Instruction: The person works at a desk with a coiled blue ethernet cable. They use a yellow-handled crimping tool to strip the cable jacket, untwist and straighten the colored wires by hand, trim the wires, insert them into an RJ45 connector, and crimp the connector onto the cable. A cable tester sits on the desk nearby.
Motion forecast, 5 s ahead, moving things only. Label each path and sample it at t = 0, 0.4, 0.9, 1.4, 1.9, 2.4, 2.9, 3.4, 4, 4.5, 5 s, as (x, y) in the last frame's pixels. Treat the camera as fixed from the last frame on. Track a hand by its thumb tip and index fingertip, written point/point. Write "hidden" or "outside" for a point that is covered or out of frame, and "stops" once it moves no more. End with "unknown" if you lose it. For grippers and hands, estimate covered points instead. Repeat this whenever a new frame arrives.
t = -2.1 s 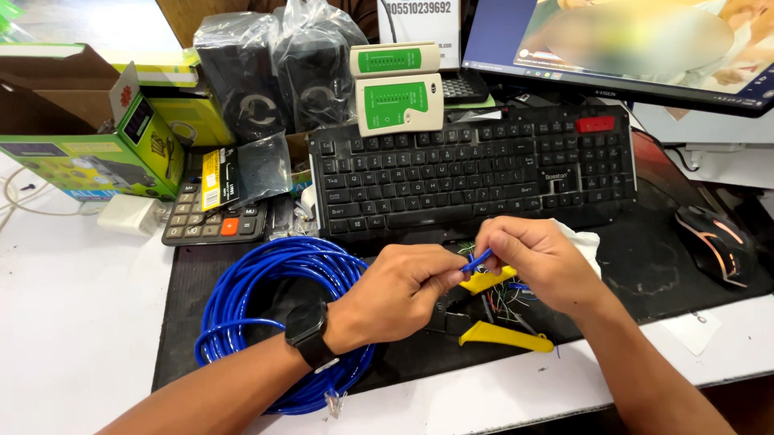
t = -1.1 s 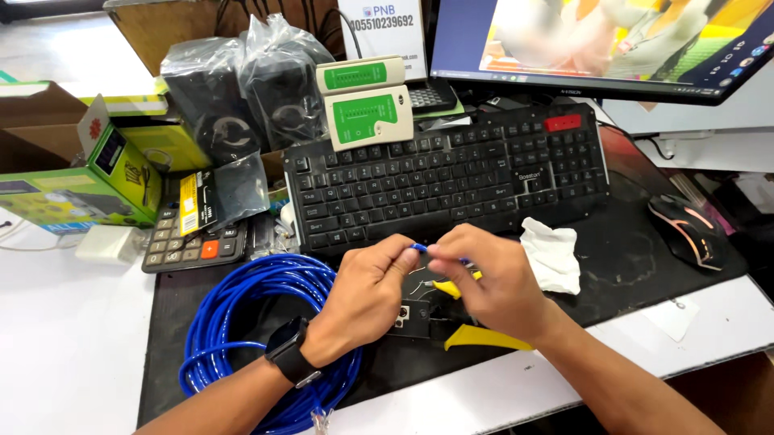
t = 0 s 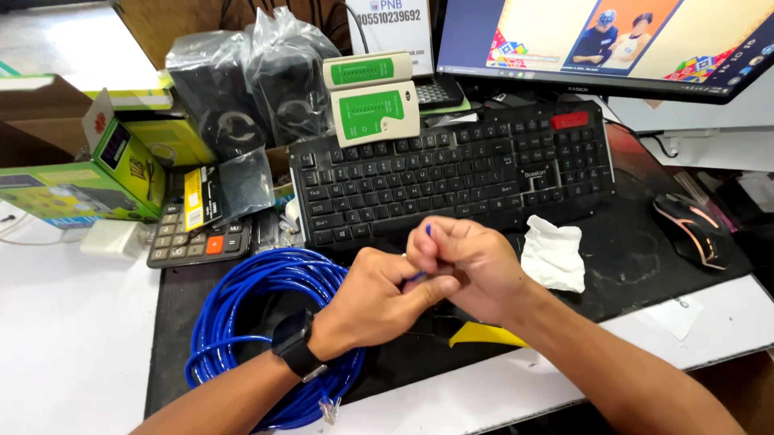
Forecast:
short blue cable jacket piece: (429, 233) (438, 238) (478, 267) hidden hidden hidden hidden hidden hidden hidden hidden
left hand: (447, 287)/(424, 299) (450, 290)/(417, 307) (417, 254)/(420, 196) (423, 261)/(424, 216) (423, 262)/(424, 208) (419, 253)/(414, 215) (418, 248)/(411, 221) (429, 254)/(422, 218) (419, 244)/(406, 225) (411, 239)/(408, 237) (412, 236)/(418, 232)
right hand: (433, 230)/(433, 253) (450, 230)/(449, 257) (480, 277)/(477, 266) (456, 243)/(439, 213) (452, 247)/(431, 210) (555, 199)/(536, 161) (566, 209)/(551, 198) (460, 239)/(436, 215) (444, 261)/(440, 241) (445, 250)/(448, 242) (437, 265)/(444, 258)

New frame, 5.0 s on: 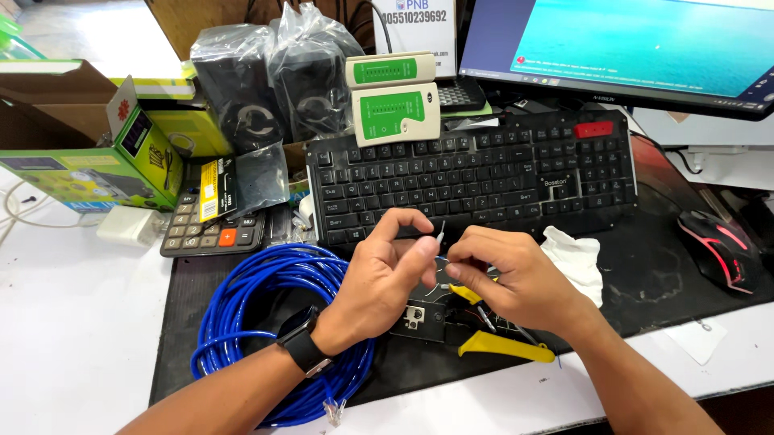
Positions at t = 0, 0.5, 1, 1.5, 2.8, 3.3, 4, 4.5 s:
left hand: (425, 241)/(432, 238) (406, 232)/(417, 236) (419, 245)/(431, 246) (432, 250)/(433, 253) (444, 261)/(438, 262) (447, 272)/(438, 272) (428, 261)/(427, 271) (427, 272)/(421, 283)
right hand: (449, 272)/(457, 266) (462, 264)/(458, 256) (471, 262)/(448, 241) (467, 276)/(447, 255) (457, 256)/(460, 249) (451, 259)/(460, 251) (464, 243)/(450, 237) (437, 270)/(435, 286)

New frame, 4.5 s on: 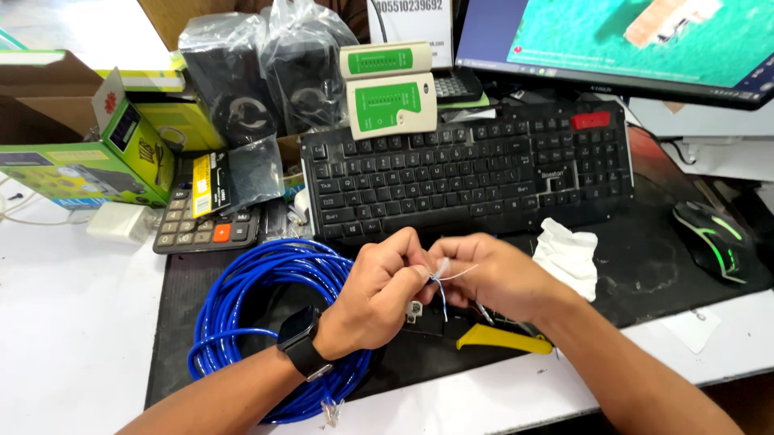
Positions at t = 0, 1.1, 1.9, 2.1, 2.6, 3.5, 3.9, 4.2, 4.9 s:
yellow-handled crimping tool: (466, 321) (465, 319) (490, 299) (521, 228) (453, 293) (443, 296) (443, 298) (442, 297) (490, 247)
left hand: (423, 266)/(418, 277) (414, 233)/(426, 233) (440, 251)/(429, 235) (451, 277)/(438, 256) (431, 308)/(463, 264) (439, 262)/(441, 279) (439, 266)/(439, 285) (432, 264)/(435, 288) (427, 258)/(434, 275)
right hand: (434, 264)/(432, 280) (468, 354)/(452, 267) (527, 343)/(484, 250) (500, 310)/(502, 193) (487, 316)/(448, 240) (479, 316)/(451, 243) (480, 319)/(454, 247) (478, 315)/(459, 247) (500, 311)/(479, 224)

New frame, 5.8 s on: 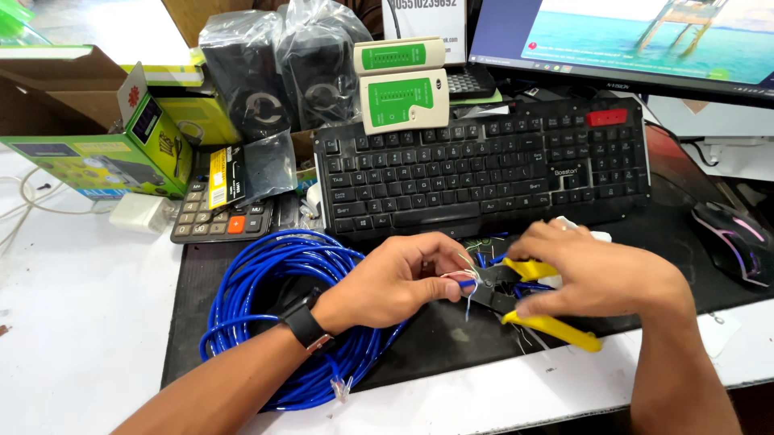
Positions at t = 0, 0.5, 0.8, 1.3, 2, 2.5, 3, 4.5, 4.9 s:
left hand: (459, 289)/(468, 266) (450, 293)/(448, 272) (444, 262)/(437, 245) (442, 258)/(438, 244) (454, 277)/(450, 264) (453, 276)/(450, 262) (449, 270)/(453, 255) (445, 260)/(455, 256) (443, 253)/(453, 252)
right hand: (522, 307)/(514, 253) (481, 259)/(489, 286) (476, 268)/(482, 275) (496, 222)/(495, 216) (488, 237)/(474, 237) (489, 241)/(477, 230) (492, 242)/(488, 233) (477, 250)/(476, 242) (485, 237)/(485, 219)

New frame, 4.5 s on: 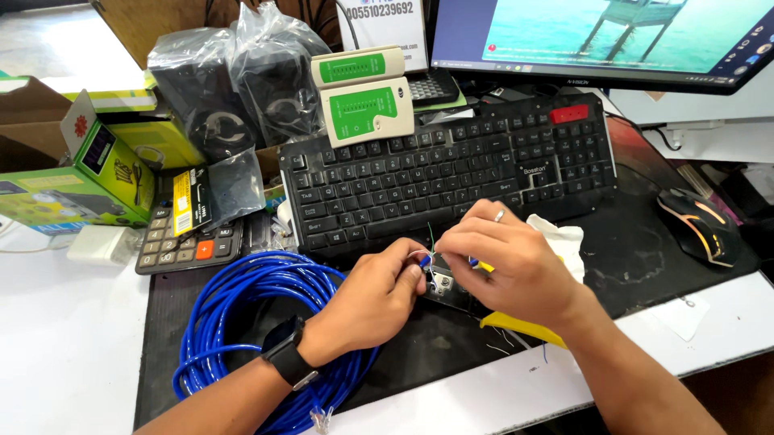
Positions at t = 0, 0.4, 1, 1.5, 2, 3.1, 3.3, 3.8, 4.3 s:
left hand: (420, 267)/(430, 262) (418, 260)/(427, 258) (436, 287)/(444, 289) (429, 275)/(437, 271) (415, 255)/(418, 248) (425, 262)/(426, 253) (426, 264)/(429, 260) stops
right hand: (449, 256)/(446, 249) (456, 242)/(454, 224) (461, 231)/(450, 231) (448, 266)/(448, 249) (455, 256)/(453, 270) (441, 252)/(432, 250) (439, 260)/(431, 262) (448, 274)/(441, 278) (440, 280)/(437, 279)

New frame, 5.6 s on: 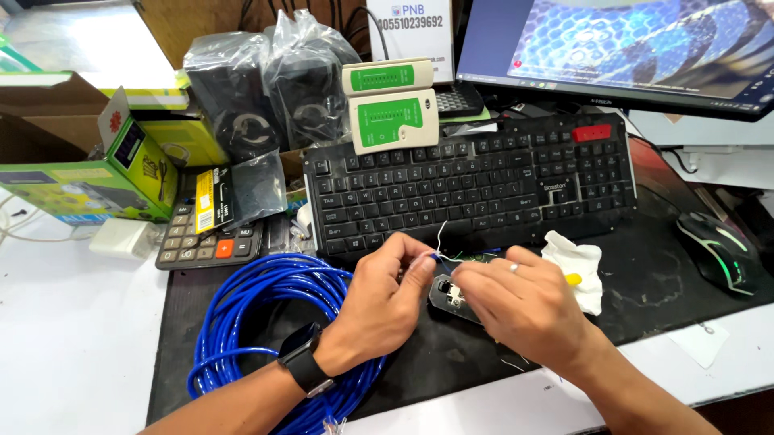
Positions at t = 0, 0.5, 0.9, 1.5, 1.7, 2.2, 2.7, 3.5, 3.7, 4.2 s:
coiled blue ethernet cable: (281, 335) (282, 335) (282, 335) (284, 334) (284, 335) (286, 333) (293, 337) (295, 338) (295, 337) (310, 339)
left hand: (430, 261)/(431, 263) (437, 264)/(437, 264) (438, 264)/(438, 262) (437, 263)/(437, 265) (435, 258)/(434, 251) (431, 265)/(439, 250) (424, 267)/(424, 255) (429, 282)/(427, 268) (445, 290)/(448, 267) (423, 269)/(433, 277)
right hand: (465, 284)/(466, 279) (470, 275)/(471, 248) (479, 262)/(470, 265) (453, 302)/(469, 288) (440, 302)/(452, 296) (436, 288)/(425, 299) (452, 287)/(443, 300) (458, 286)/(444, 292) (454, 283)/(440, 288) (461, 273)/(446, 277)

